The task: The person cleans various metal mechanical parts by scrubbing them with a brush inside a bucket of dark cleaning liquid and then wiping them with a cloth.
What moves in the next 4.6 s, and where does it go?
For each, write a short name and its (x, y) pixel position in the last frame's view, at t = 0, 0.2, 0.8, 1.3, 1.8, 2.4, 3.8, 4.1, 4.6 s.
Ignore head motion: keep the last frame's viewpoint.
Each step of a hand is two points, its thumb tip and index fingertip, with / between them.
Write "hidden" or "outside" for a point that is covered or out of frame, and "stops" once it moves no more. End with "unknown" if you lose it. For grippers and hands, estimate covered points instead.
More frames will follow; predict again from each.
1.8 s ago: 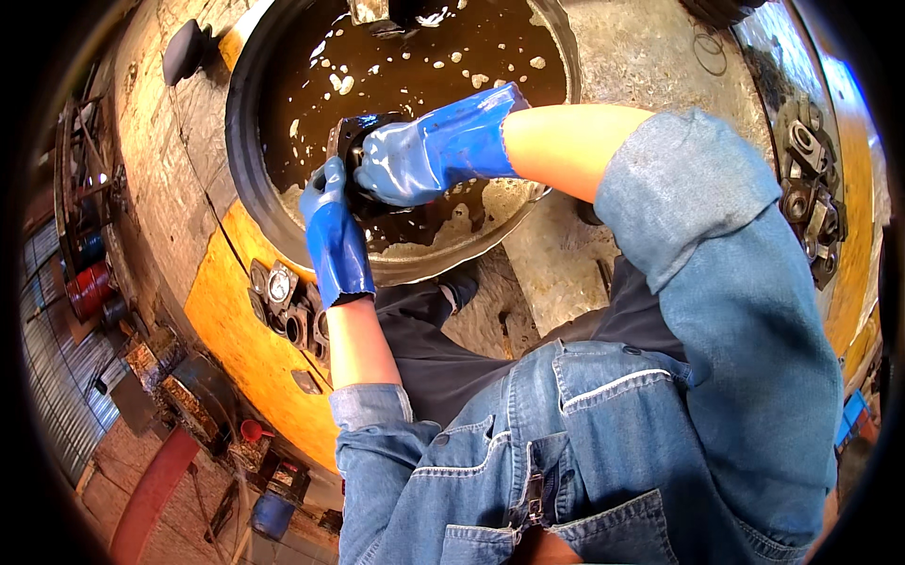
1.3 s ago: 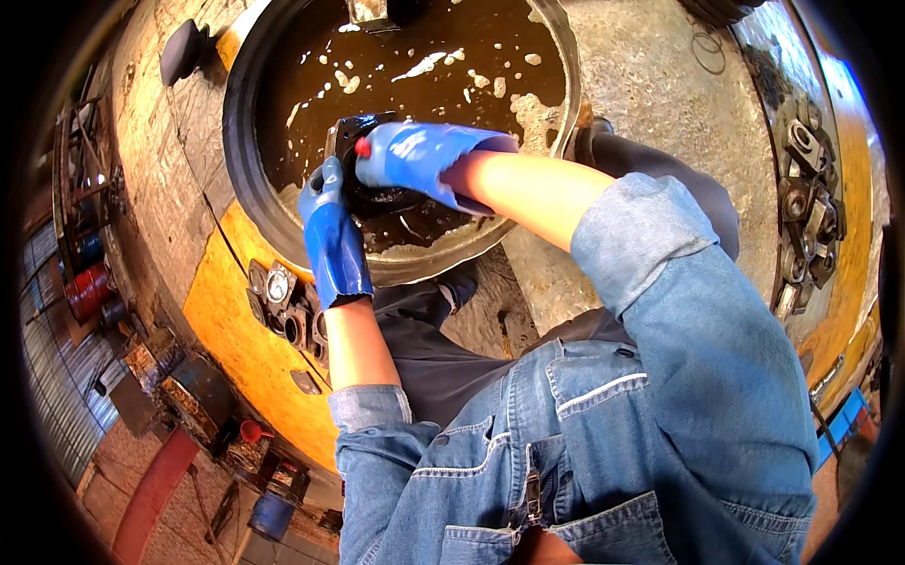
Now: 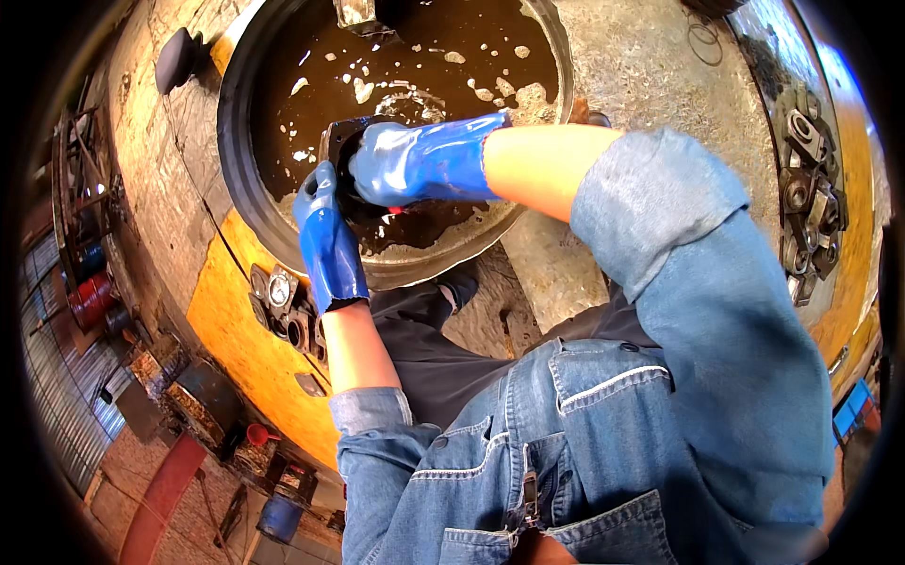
dark square metal bearing housing: (353, 162) (355, 160) (360, 167) (364, 159) (367, 160) (373, 145) (378, 130) stops
paintbrush with red-tipped handle: (385, 198) (362, 172) (388, 125) (406, 210) (376, 182) (407, 147) (411, 119) (407, 132) (421, 126)
left hand: (324, 165)/(339, 160) (324, 162)/(341, 160) (315, 173)/(332, 168) (328, 161)/(344, 159) (337, 162)/(343, 163) (374, 141)/(357, 148) (380, 136)/(364, 140) stops
right hand: (380, 189)/(383, 184) (377, 184)/(375, 178) (384, 142)/(365, 133) (418, 204)/(419, 198) (383, 184)/(384, 175) (423, 145)/(408, 132) (415, 153)/(430, 129) (422, 159)/(430, 136) (415, 132)/(412, 120)

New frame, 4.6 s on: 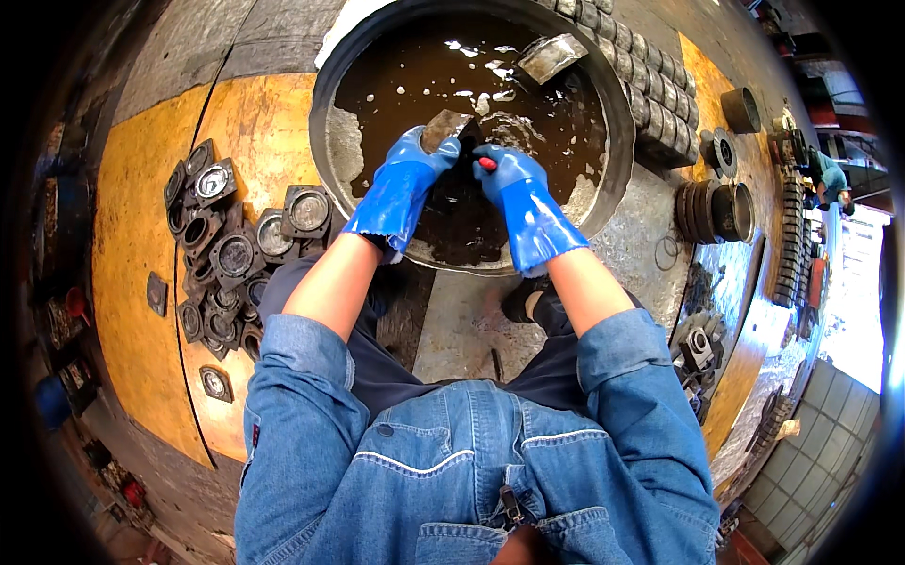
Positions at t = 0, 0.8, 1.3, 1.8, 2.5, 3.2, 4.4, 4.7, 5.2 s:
dark square metal bearing housing: (451, 141) (450, 141) (453, 141) (485, 165) (465, 174) (470, 178) (461, 182) (448, 179) (452, 183)
paintbrush with red-tipped handle: (484, 165) (492, 169) (520, 183) (560, 174) (521, 179) (538, 182) (526, 111) (487, 122) (510, 176)
left hand: (456, 143)/(434, 134) (458, 146)/(431, 132) (461, 165)/(422, 131) (458, 195)/(464, 146) (453, 171)/(441, 134) (405, 103)/(428, 111) (460, 128)/(488, 148) (474, 182)/(491, 196) (460, 161)/(468, 163)
right hand: (479, 164)/(480, 155) (482, 169)/(481, 158) (503, 173)/(502, 176) (554, 168)/(547, 173) (511, 171)/(517, 186) (517, 172)/(513, 179) (520, 105)/(508, 106) (478, 114)/(474, 120) (502, 160)/(491, 169)

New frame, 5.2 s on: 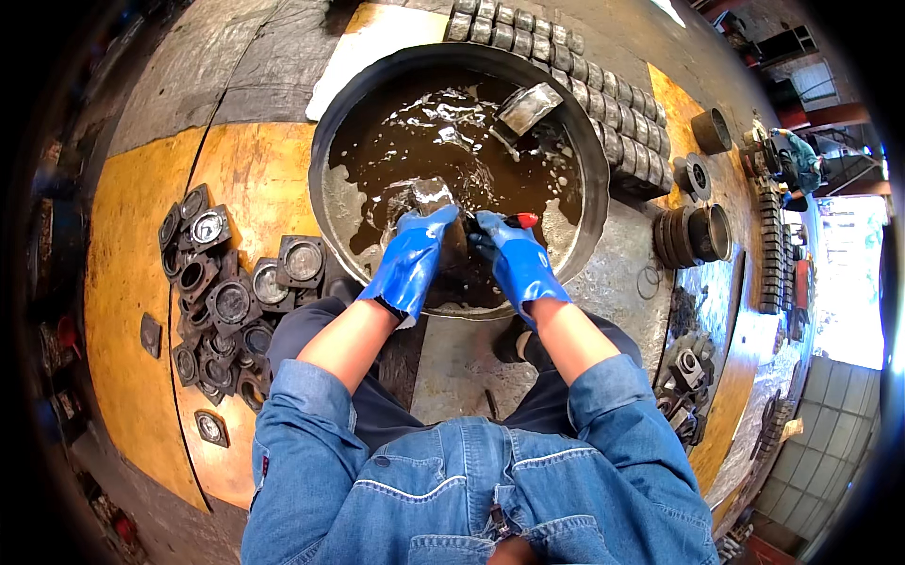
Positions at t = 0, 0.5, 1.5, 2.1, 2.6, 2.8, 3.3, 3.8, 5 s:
dark square metal bearing housing: (444, 233) (451, 224) (452, 226) (459, 214) (430, 220) (430, 222) (424, 220) (419, 212) (423, 218)
paintbrush with red-tipped handle: (498, 225) (498, 183) (476, 178) (543, 184) (490, 189) (460, 183) (498, 196) (447, 259) (453, 231)
left hand: (451, 212)/(458, 214) (466, 245)/(453, 242) (466, 256)/(444, 239) (471, 224)/(475, 221) (425, 214)/(421, 211) (411, 210)/(417, 205) (402, 208)/(402, 193) (379, 211)/(389, 176) (405, 186)/(416, 201)
right hand: (489, 210)/(480, 218) (488, 174)/(481, 179) (464, 180)/(456, 183) (536, 176)/(523, 180) (480, 186)/(480, 194) (450, 177)/(441, 185) (477, 194)/(483, 202) (428, 256)/(426, 247) (448, 240)/(452, 230)

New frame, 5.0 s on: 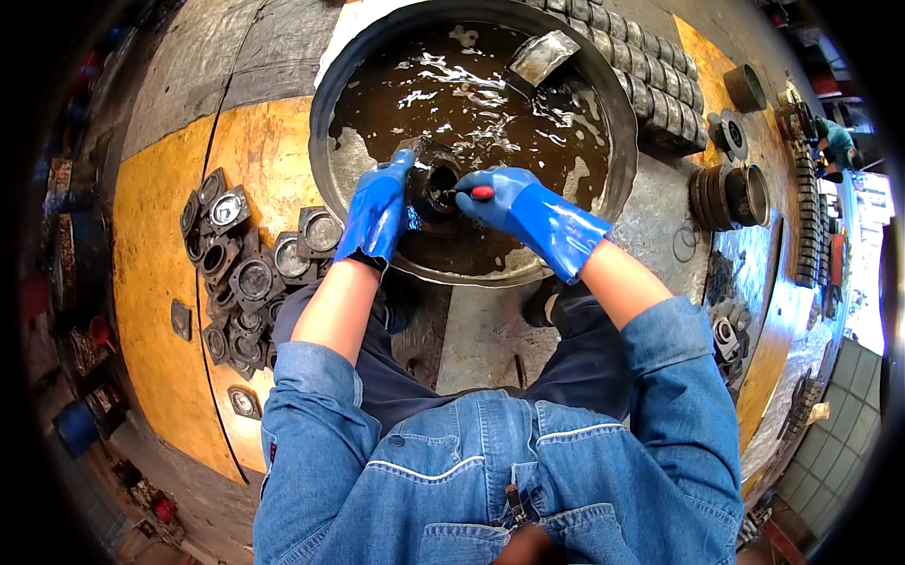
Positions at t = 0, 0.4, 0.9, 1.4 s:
paintbrush with red-tipped handle: (467, 192) (484, 169) (478, 203) (501, 182)
right hand: (461, 202)/(466, 191) (484, 155)/(473, 164) (479, 207)/(455, 196) (499, 173)/(492, 180)

